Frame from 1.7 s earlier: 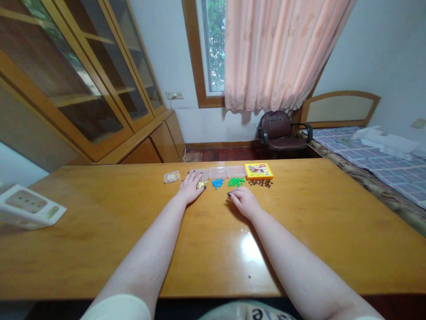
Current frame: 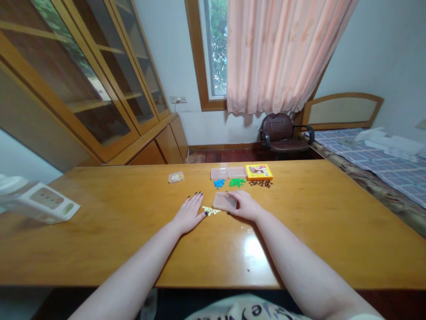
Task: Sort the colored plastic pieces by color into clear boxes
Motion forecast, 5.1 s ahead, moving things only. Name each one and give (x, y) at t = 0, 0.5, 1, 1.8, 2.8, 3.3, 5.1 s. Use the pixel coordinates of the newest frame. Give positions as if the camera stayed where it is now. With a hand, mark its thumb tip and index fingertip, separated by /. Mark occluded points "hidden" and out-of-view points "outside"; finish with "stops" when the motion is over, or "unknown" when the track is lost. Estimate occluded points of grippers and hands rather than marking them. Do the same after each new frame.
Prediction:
clear hinged plastic box: (225, 202) (228, 193) (228, 194) (228, 192) (227, 192) (227, 192) (234, 200)
pile of pale yellow plastic pieces: (211, 212) (219, 214) (229, 217) stops
left hand: (206, 212)/(203, 196) (238, 234)/(236, 209) (226, 202)/(224, 182) (227, 198)/(223, 186) (229, 195)/(224, 187) (229, 193)/(225, 190) (228, 208)/(229, 195)
right hand: (230, 212)/(225, 194) (233, 201)/(231, 186) (232, 201)/(231, 183) (232, 199)/(231, 186) (233, 193)/(237, 183) (233, 192)/(235, 181) (246, 181)/(247, 188)

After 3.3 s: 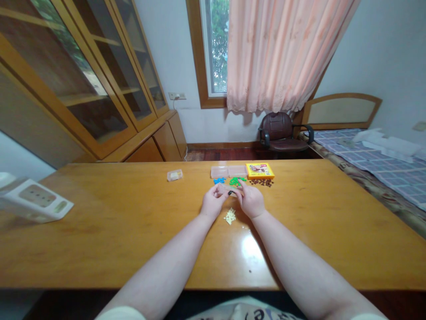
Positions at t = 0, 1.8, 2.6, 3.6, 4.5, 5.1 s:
clear hinged plastic box: (228, 191) (235, 198) (226, 193) stops
left hand: (230, 192)/(225, 188) (229, 207)/(230, 194) (223, 199)/(224, 198) (222, 199)/(224, 200) (223, 217)/(224, 218) (223, 200)/(225, 199)
right hand: (235, 191)/(236, 180) (247, 179)/(248, 187) (242, 184)/(242, 189) (239, 212)/(235, 212) stops

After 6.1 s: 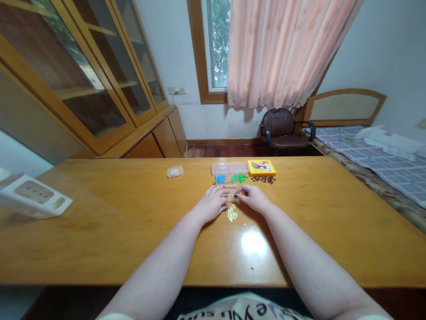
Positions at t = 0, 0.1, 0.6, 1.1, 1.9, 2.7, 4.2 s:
left hand: (227, 208)/(228, 208) (227, 207)/(227, 207) (223, 197)/(224, 197) (229, 209)/(232, 207) (227, 208)/(230, 207) (225, 198)/(226, 198) (221, 194)/(222, 194)
right hand: (237, 196)/(237, 197) (237, 200)/(236, 200) (239, 207)/(233, 207) (237, 206)/(237, 208) (237, 207)/(237, 209) (237, 206)/(233, 206) (236, 204)/(233, 206)

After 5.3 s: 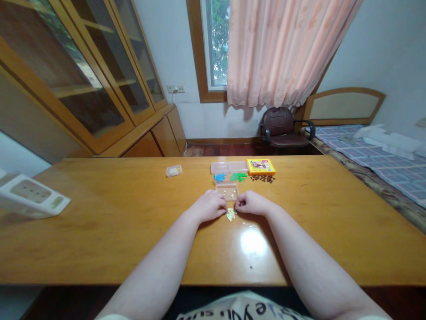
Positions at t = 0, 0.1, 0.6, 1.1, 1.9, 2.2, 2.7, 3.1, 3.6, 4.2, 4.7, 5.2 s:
left hand: (225, 212)/(226, 213) (225, 211)/(226, 212) (225, 202)/(227, 201) (222, 208)/(227, 211) (224, 208)/(224, 210) (224, 208)/(224, 210) (224, 209)/(225, 210) (225, 206)/(227, 208) (226, 207)/(228, 207) (227, 210)/(227, 211) (222, 196)/(224, 195) (225, 215)/(228, 215)
right hand: (240, 210)/(237, 212) (239, 209)/(237, 211) (240, 210)/(237, 212) (238, 206)/(232, 205) (235, 201)/(233, 203) (235, 203)/(232, 203) (235, 210)/(229, 211) (238, 211)/(229, 212) (236, 207)/(233, 209) (236, 194)/(235, 195) (236, 214)/(230, 214) (235, 207)/(232, 209)

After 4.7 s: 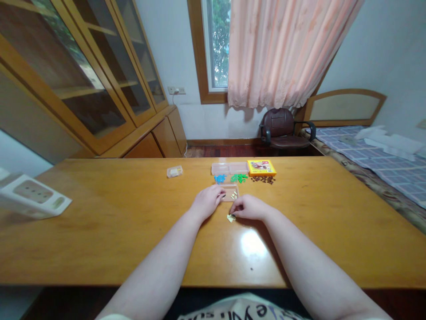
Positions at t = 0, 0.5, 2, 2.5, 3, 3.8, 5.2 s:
left hand: (223, 197)/(225, 196) (226, 216)/(228, 216) (227, 213)/(228, 214) (223, 196)/(224, 197) (227, 206)/(228, 205) (228, 215)/(229, 216) (227, 215)/(228, 216)
right hand: (236, 215)/(230, 215) (236, 208)/(233, 210) (236, 207)/(233, 208) (235, 209)/(232, 210) (236, 197)/(235, 199) (237, 207)/(235, 209) (239, 217)/(234, 215)

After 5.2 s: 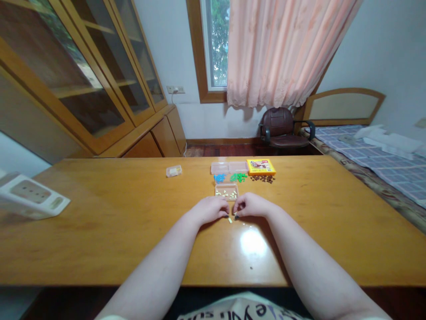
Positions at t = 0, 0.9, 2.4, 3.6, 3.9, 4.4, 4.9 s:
clear hinged plastic box: (226, 192) (226, 192) (228, 193) (231, 196) (228, 195) (228, 195) (207, 192)
pile of pale yellow plastic pieces: (226, 195) (226, 195) (230, 195) (231, 199) (231, 198) (231, 198) (212, 195)
left hand: (227, 215)/(228, 215) (224, 201)/(227, 200) (224, 194)/(225, 195) (225, 204)/(229, 190) (230, 215)/(232, 194) (233, 219)/(231, 194) (217, 210)/(210, 192)
right hand: (239, 216)/(234, 215) (235, 207)/(233, 208) (240, 192)/(236, 190) (236, 192)/(233, 190) (236, 196)/(232, 185) (235, 196)/(232, 186) (235, 191)/(233, 183)

